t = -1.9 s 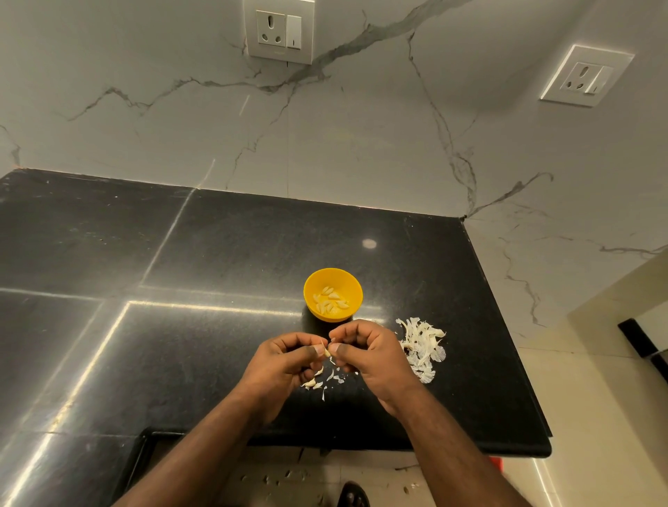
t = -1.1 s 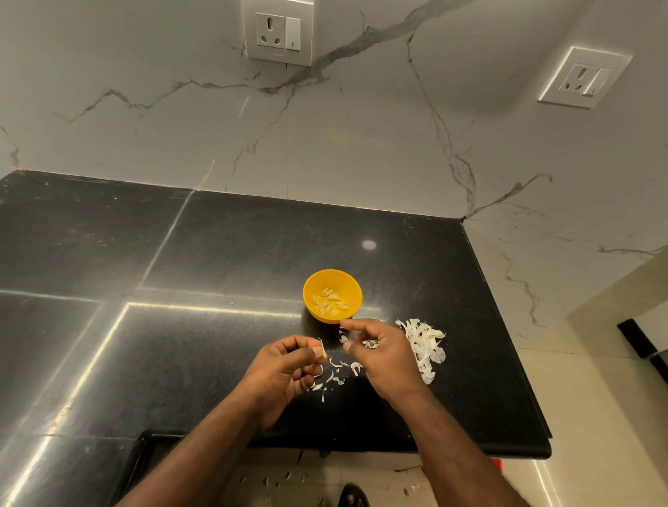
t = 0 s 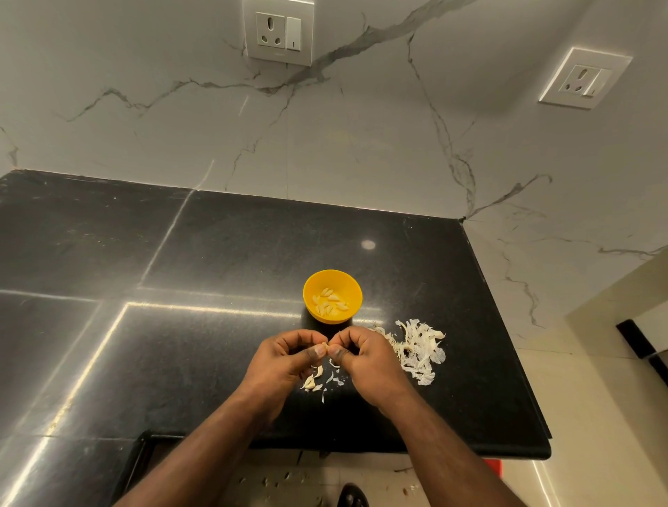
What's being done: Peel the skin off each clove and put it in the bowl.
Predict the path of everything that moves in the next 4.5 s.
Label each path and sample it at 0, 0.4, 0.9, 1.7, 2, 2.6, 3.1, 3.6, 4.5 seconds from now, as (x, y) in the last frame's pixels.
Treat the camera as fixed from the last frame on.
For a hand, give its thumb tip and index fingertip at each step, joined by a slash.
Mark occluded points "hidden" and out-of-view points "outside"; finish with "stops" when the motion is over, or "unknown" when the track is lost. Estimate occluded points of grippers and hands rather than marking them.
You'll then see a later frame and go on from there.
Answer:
left hand: (324, 350)/(328, 346) (322, 348)/(325, 340) (323, 349)/(326, 342) (323, 347)/(327, 341) (324, 349)/(327, 343) (312, 343)/(317, 331) (314, 345)/(317, 335) (317, 348)/(320, 341) (323, 346)/(324, 335)
right hand: (329, 346)/(329, 354) (327, 344)/(323, 345) (327, 339)/(328, 331) (327, 345)/(329, 326) (331, 343)/(328, 327) (364, 329)/(355, 331) (358, 328)/(355, 324) (327, 345)/(330, 332) (329, 341)/(331, 331)

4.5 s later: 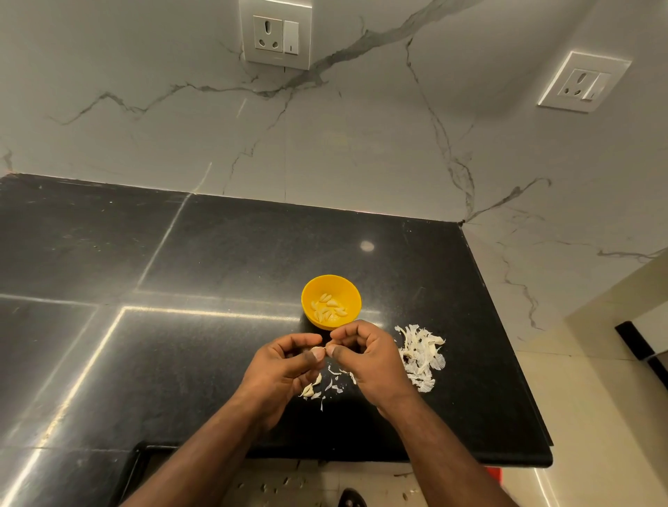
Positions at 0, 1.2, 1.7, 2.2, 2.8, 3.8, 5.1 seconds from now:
left hand: (321, 353)/(322, 342) (316, 355)/(314, 339) (316, 355)/(317, 339) (314, 355)/(316, 336) (317, 361)/(325, 347) (315, 359)/(316, 350) (316, 359)/(319, 358)
right hand: (328, 349)/(330, 339) (327, 346)/(324, 333) (336, 346)/(332, 335) (342, 353)/(338, 337) (323, 357)/(324, 342) (326, 357)/(324, 345) (347, 351)/(344, 346)

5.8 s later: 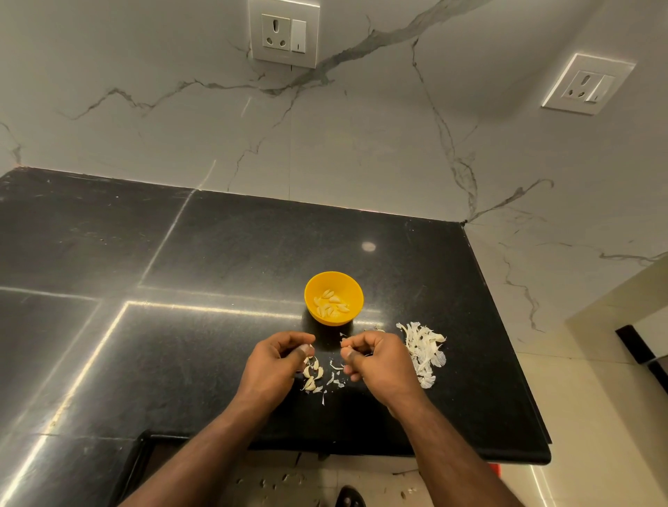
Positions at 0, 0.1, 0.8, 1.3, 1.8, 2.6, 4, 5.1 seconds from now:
small pale garlic clove: (310, 348) (310, 348) (328, 348) (324, 343) hidden hidden hidden hidden
small garlic clove with papery skin: hidden hidden hidden hidden hidden hidden (309, 355) (329, 342)
left hand: (306, 346)/(315, 338) (306, 344)/(314, 337) (327, 345)/(331, 344) (319, 339)/(322, 349) (302, 342)/(312, 334) (282, 355)/(288, 347) (281, 334)/(289, 318) (324, 347)/(330, 337)
right hand: (344, 351)/(341, 347) (345, 347)/(345, 347) (325, 353)/(330, 344) (361, 341)/(344, 346) (336, 346)/(338, 341) (311, 360)/(295, 353) (310, 350)/(306, 343) (332, 342)/(326, 344)

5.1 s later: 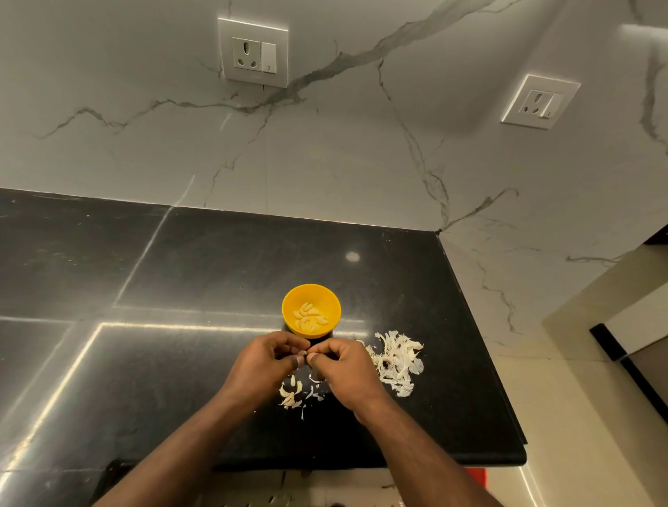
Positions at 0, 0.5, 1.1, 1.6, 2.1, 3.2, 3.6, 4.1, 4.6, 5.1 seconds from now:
right hand: (309, 355)/(303, 358) (309, 360)/(308, 365) (311, 354)/(311, 360) (335, 355)/(328, 351) (307, 361)/(303, 356) (308, 360)/(312, 348) (307, 355)/(310, 345) (305, 352)/(304, 345) (305, 361)/(305, 350) (313, 355)/(308, 351)

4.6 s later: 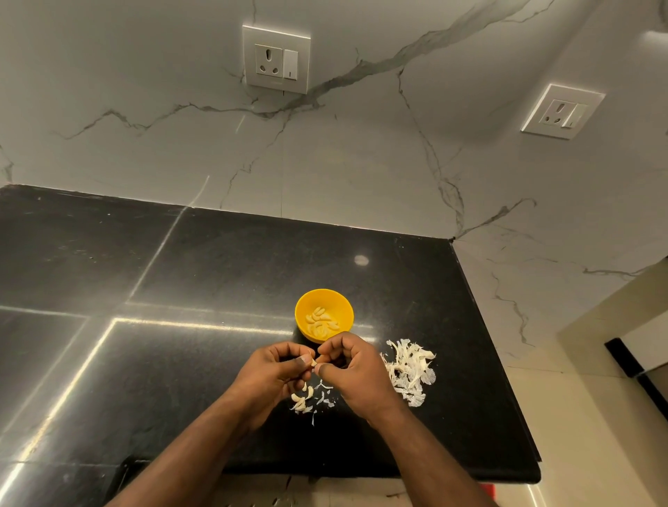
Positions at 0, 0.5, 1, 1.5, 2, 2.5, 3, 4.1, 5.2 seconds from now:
right hand: (318, 367)/(318, 355) (326, 361)/(321, 357) (313, 360)/(314, 354) (318, 360)/(312, 355) (318, 360)/(315, 356) (313, 365)/(311, 368) (318, 367)/(313, 364) (318, 358)/(316, 358) (315, 369)/(313, 369)

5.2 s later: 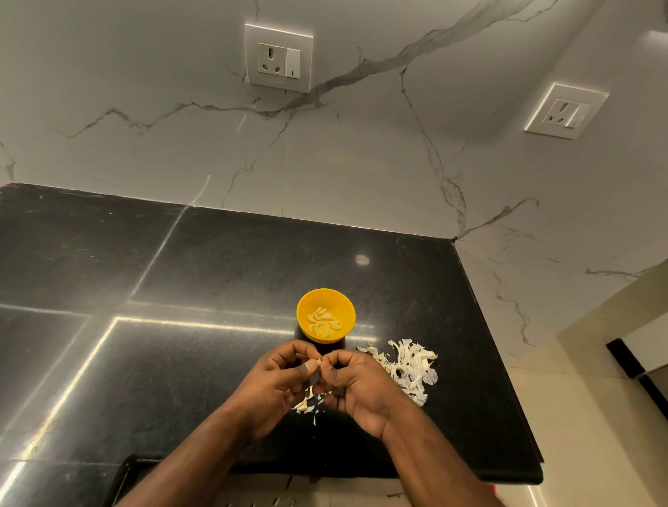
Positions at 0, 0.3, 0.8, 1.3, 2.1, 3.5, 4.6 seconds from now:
right hand: (317, 369)/(316, 369) (320, 360)/(319, 366) (316, 367)/(315, 366) (322, 351)/(319, 355) (320, 352)/(318, 355) (322, 362)/(318, 365) (321, 360)/(318, 368)

